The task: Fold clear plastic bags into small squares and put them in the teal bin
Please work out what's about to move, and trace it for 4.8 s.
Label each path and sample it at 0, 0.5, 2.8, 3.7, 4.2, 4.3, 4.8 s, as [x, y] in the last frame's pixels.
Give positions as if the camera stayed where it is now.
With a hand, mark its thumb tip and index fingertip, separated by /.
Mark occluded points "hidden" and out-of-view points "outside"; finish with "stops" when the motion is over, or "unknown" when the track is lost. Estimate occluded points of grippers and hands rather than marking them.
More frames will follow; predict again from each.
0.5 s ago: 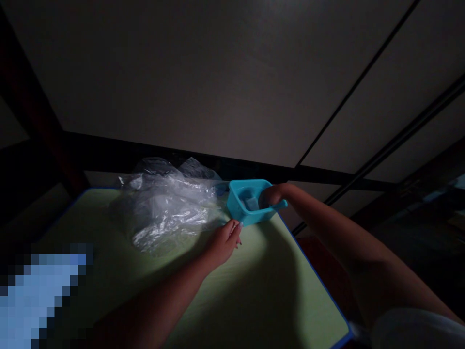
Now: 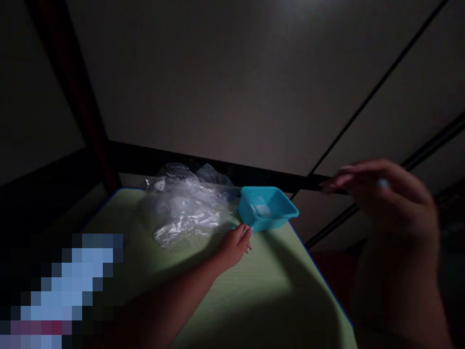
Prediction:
clear plastic bag: hidden [205, 217] [239, 286] [219, 313] [223, 306] stops
left hand: [253, 229]/[251, 238] [228, 232]/[227, 231] unknown
right hand: [372, 183]/[346, 173] [212, 216]/[208, 198] [261, 281]/[250, 285] [243, 278]/[241, 257] [254, 265]/[247, 244] [253, 263]/[248, 242] [242, 348]/[224, 291]

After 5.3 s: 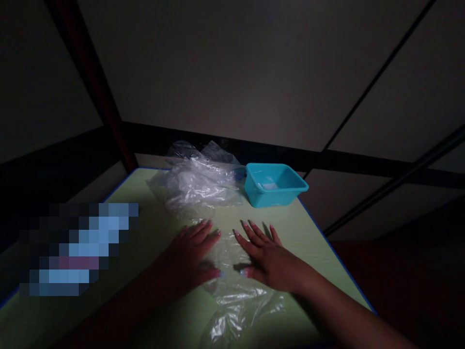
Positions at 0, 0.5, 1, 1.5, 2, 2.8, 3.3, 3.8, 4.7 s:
clear plastic bag: [231, 281] [213, 295] [211, 288] [210, 296] [215, 280] [214, 261] [215, 260] [218, 261] [205, 284]
left hand: [217, 273]/[221, 235] [208, 252]/[200, 246] [197, 227]/[191, 228] [207, 238]/[195, 239] [184, 210]/[178, 208] [200, 221]/[195, 237] [212, 249]/[213, 233] [220, 251]/[226, 235] [210, 240]/[210, 209]
right hand: [240, 277]/[233, 235] [237, 322]/[217, 263] [239, 316]/[222, 257] unknown

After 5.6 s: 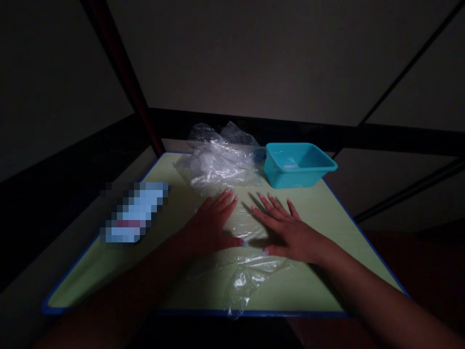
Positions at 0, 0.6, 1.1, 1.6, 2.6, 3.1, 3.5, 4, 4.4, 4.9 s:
clear plastic bag: [238, 247] [238, 237] [233, 237] [236, 230] [240, 230] [242, 229] [243, 227] [231, 230] [217, 239] [229, 241]
left hand: [244, 251]/[237, 201] [234, 253]/[236, 204] [233, 216]/[231, 192] [245, 263]/[243, 229] [232, 228]/[218, 234] [241, 232]/[245, 208] [240, 238]/[241, 208] [224, 204]/[222, 187] [209, 199]/[206, 193] [209, 201]/[205, 201]
right hand: [260, 258]/[251, 209] [260, 246]/[254, 205] [279, 346]/[244, 311] [258, 293]/[235, 273] [272, 238]/[269, 239] [257, 249]/[250, 217] [259, 287]/[262, 232] [257, 286]/[243, 239] [255, 308]/[230, 256] [262, 218]/[267, 213]

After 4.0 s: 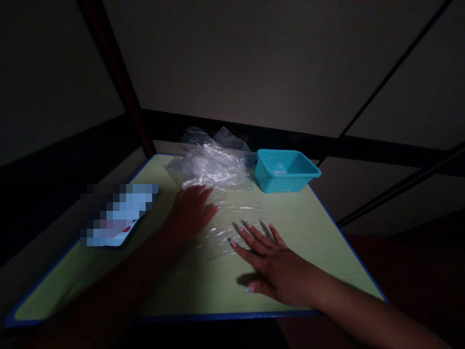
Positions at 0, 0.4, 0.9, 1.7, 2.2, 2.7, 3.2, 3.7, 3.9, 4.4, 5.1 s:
clear plastic bag: [222, 233] [207, 242] [219, 244] [216, 246] [219, 251] [216, 251] [218, 252] [219, 247] [214, 244] [219, 245] [227, 244]
left hand: [215, 207]/[213, 191] [200, 202]/[197, 196] [201, 204]/[196, 204] [198, 208]/[195, 208] [196, 232]/[192, 236] [207, 219]/[196, 228] [228, 265]/[232, 222] [214, 225]/[216, 203] [205, 212]/[205, 206] [202, 212]/[193, 209] [223, 247]/[227, 210]
right hand: [246, 288]/[233, 242] [243, 310]/[220, 259] [253, 222]/[257, 216] [252, 221]/[255, 223] [254, 225]/[252, 229] [252, 224]/[256, 230] [245, 229]/[240, 214] [243, 247]/[237, 215] [245, 245]/[237, 218] [249, 234]/[241, 210] [259, 222]/[254, 214]

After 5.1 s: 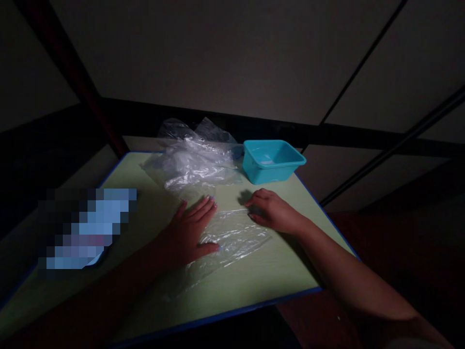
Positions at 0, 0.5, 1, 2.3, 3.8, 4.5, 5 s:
left hand: [217, 244]/[217, 207] [217, 248]/[221, 211] [217, 250]/[229, 224] [218, 249]/[229, 226] [219, 249]/[222, 215] stops
right hand: [251, 215]/[245, 207] [246, 226]/[238, 223] [250, 238]/[238, 219] [237, 242]/[228, 209] [243, 253]/[229, 223] [248, 228]/[243, 208] [249, 218]/[248, 202]

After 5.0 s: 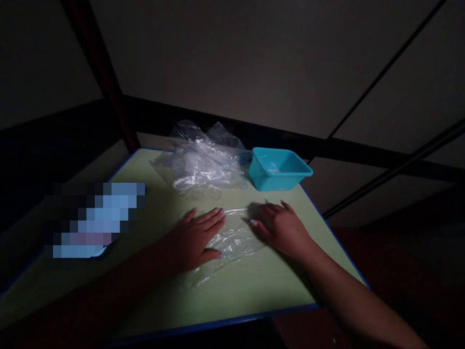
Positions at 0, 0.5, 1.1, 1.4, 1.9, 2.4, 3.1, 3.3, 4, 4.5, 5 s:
clear plastic bag: [225, 238] [226, 239] [226, 240] [217, 238] [212, 238] [218, 238] [218, 236] [221, 238] [229, 230] [231, 225] [237, 221]
left hand: [221, 252]/[228, 222] [221, 252]/[228, 222] [218, 242]/[223, 215] [197, 203]/[196, 196] [193, 208]/[186, 208] [211, 228]/[219, 207] [202, 213]/[205, 199] [217, 237]/[224, 211] [222, 255]/[224, 236] [221, 234]/[224, 240] unknown
right hand: [254, 224]/[253, 208] [242, 244]/[243, 211] [248, 235]/[250, 207] [244, 236]/[240, 207] [242, 237]/[236, 209] [248, 269]/[231, 244] [246, 295]/[227, 266] [245, 295]/[225, 262] [241, 271]/[229, 256] [248, 252]/[237, 232] [263, 227]/[262, 227]

